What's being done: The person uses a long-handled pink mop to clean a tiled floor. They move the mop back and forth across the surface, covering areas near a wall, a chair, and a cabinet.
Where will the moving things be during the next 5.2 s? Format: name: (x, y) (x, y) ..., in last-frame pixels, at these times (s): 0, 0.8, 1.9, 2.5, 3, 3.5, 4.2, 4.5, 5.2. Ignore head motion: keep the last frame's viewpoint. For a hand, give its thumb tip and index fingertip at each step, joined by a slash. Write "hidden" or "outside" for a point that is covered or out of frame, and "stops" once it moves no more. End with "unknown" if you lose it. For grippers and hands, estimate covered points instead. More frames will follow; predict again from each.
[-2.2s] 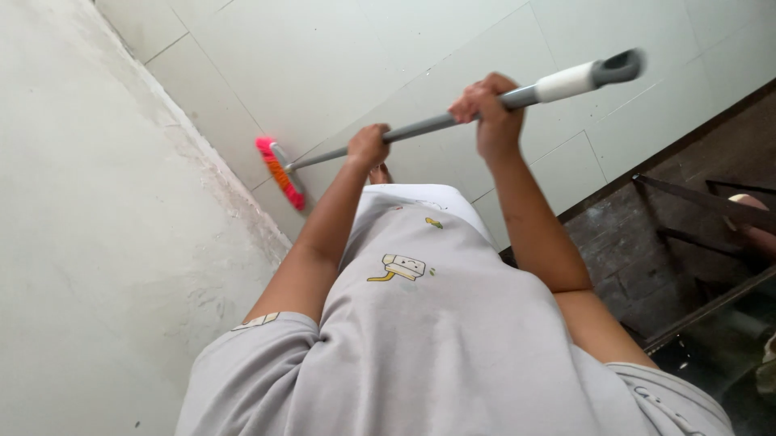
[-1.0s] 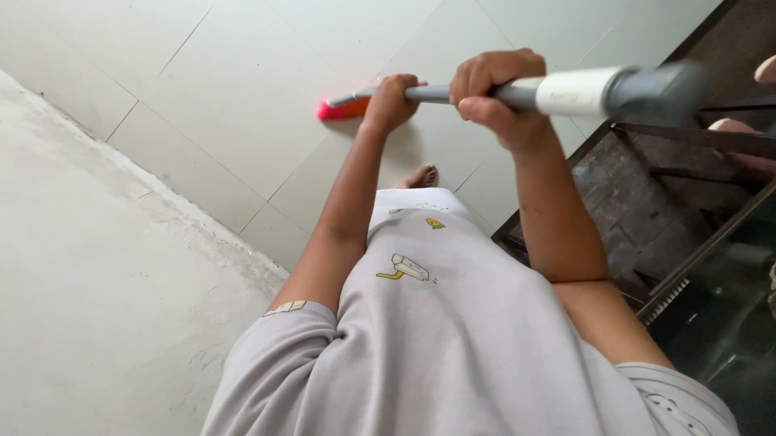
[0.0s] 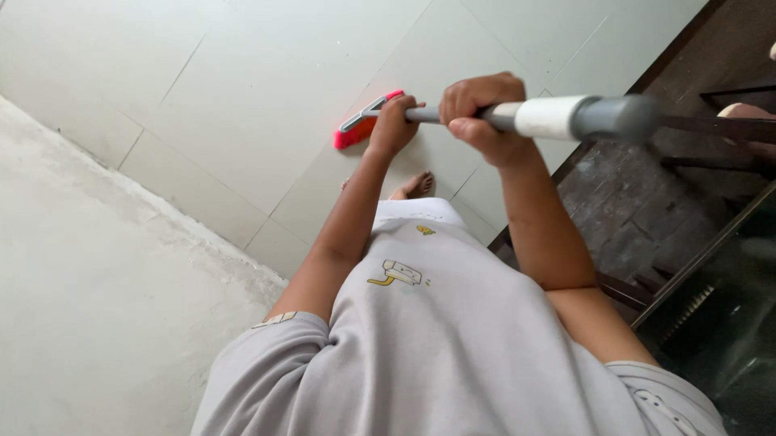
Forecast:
pink mop with long gray handle: (421, 115) (553, 131) (542, 103) (545, 96) (500, 66) (558, 71) (564, 54) (681, 72) (560, 39)
left hand: (424, 106)/(413, 120) (522, 141)/(513, 134) (511, 112)/(509, 107) (512, 118)/(514, 112) (479, 82)/(474, 83) (535, 103)/(541, 99) (521, 79)/(519, 77) (621, 100)/(618, 105) (515, 60)/(511, 61)
right hand: (448, 120)/(476, 129) (726, 160)/(720, 169) (661, 139)/(662, 153) (659, 80)/(663, 112) (590, 66)/(591, 91) (611, 21)/(617, 56) (707, 57)/(700, 78) outside (698, 41)/(698, 58)

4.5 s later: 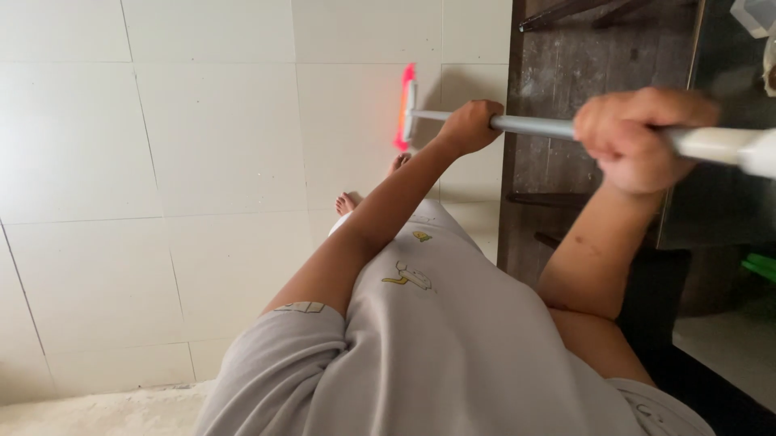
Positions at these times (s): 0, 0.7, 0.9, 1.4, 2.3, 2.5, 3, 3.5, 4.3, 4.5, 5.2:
pink mop with long gray handle: (509, 124) (406, 114) (461, 91) (501, 72) outside outside (379, 22) outside outside outside outside
left hand: (491, 124)/(493, 127) (390, 123)/(388, 124) (444, 104)/(441, 101) (481, 91)/(482, 81) (506, 29)/(512, 29) (479, 36)/(482, 28) (366, 50)/(365, 52) outside outside outside outside
right hand: (600, 123)/(612, 140) (503, 88)/(515, 100) (602, 58)/(611, 71) (593, 38)/(613, 60) outside outside outside/(477, 1) outside outside outside outside

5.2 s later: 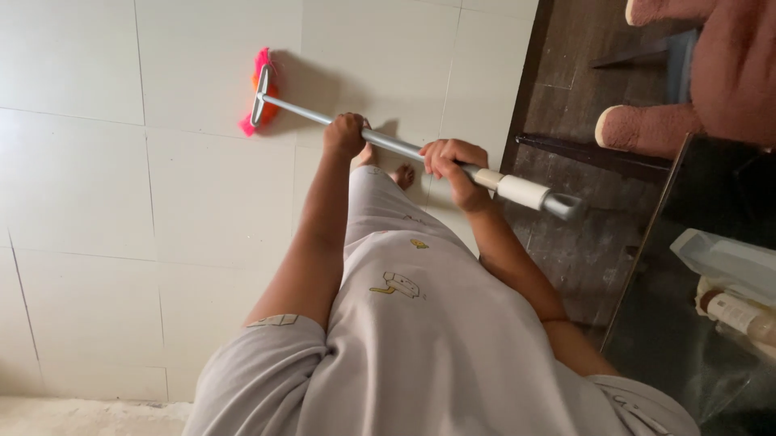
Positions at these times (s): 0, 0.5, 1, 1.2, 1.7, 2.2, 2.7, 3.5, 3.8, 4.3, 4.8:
pink mop with long gray handle: (376, 138) (507, 79) (403, 60) (394, 48) (480, 20) (370, 50) outside outside outside outside outside
left hand: (365, 133)/(363, 128) (495, 90)/(502, 87) (394, 77)/(392, 72) (385, 65)/(383, 62) (474, 48)/(477, 42) (368, 66)/(365, 65) (496, 13)/(487, 17) outside outside outside outside
right hand: (439, 157)/(448, 178) (535, 86)/(538, 96) (474, 36)/(487, 62) (484, 22)/(493, 46) outside/(534, 3) (443, 28)/(450, 52) outside outside outside outside outside

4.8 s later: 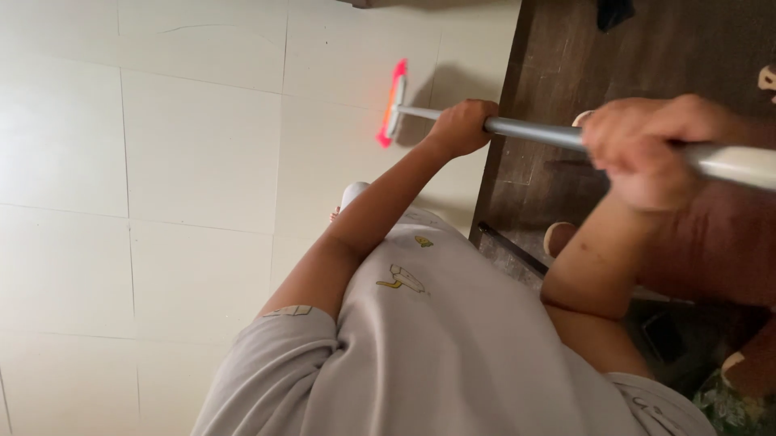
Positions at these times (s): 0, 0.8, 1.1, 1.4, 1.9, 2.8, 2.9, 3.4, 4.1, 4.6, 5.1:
pink mop with long gray handle: (503, 127) (395, 96) (468, 65) (402, 29) (338, 37) outside outside (357, 17) (358, 22) outside outside
left hand: (482, 127)/(484, 128) (379, 103)/(382, 100) (454, 80)/(455, 82) (402, 53)/(403, 50) (342, 62)/(339, 61) (346, 6)/(335, 16) (336, 14)/(327, 23) (359, 51)/(357, 43) (361, 45)/(354, 49) outside outside
right hand: (628, 139)/(639, 161) (494, 78)/(499, 96) (562, 42)/(576, 73) outside outside/(420, 9) outside outside outside outside outside outside

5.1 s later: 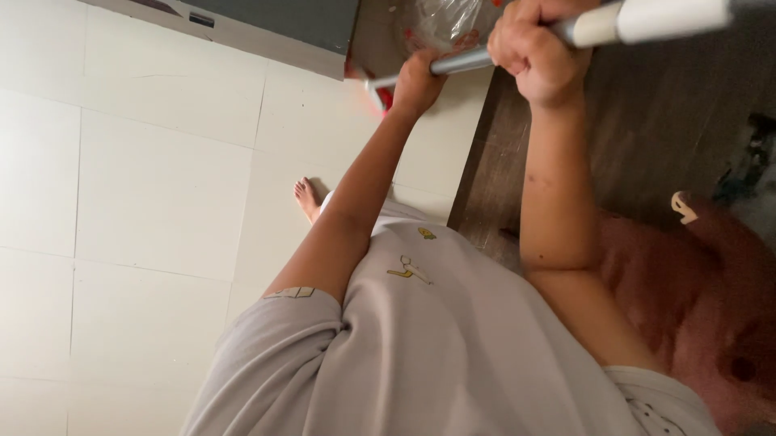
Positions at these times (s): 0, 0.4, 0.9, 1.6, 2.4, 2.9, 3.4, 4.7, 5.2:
pink mop with long gray handle: (449, 64) (440, 101) (381, 98) (237, 74) (209, 94) (172, 136) (211, 103) (162, 95) (113, 105)
left hand: (442, 74)/(438, 73) (430, 106)/(429, 108) (377, 102)/(378, 104) (265, 83)/(270, 82) (261, 96)/(265, 97) (209, 139)/(209, 135) (274, 107)/(271, 109) (230, 96)/(237, 88) (170, 109)/(166, 111)
right hand: (502, 34)/(525, 57) (529, 63)/(545, 78) (449, 64)/(460, 86) (217, 23)/(247, 47) (134, 42)/(162, 70) (172, 105)/(193, 121) (109, 65)/(130, 84) (18, 61)/(48, 83) (47, 48)/(87, 73)

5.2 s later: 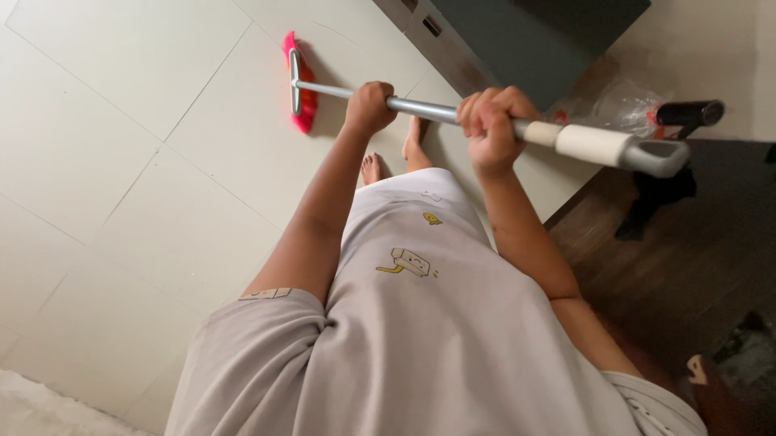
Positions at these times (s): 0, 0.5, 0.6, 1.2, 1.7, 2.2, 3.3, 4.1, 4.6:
pink mop with long gray handle: (404, 105) (483, 40) (472, 28) (399, 3) outside outside (272, 53) (309, 61) outside
left hand: (396, 106)/(390, 105) (466, 59)/(466, 61) (455, 52)/(455, 54) (389, 20)/(387, 24) (396, 11)/(392, 8) outside/(345, 6) (271, 24)/(278, 48) (324, 79)/(327, 81) outside
right hand: (489, 100)/(494, 125) outside outside outside outside outside (286, 79)/(313, 39) outside outside

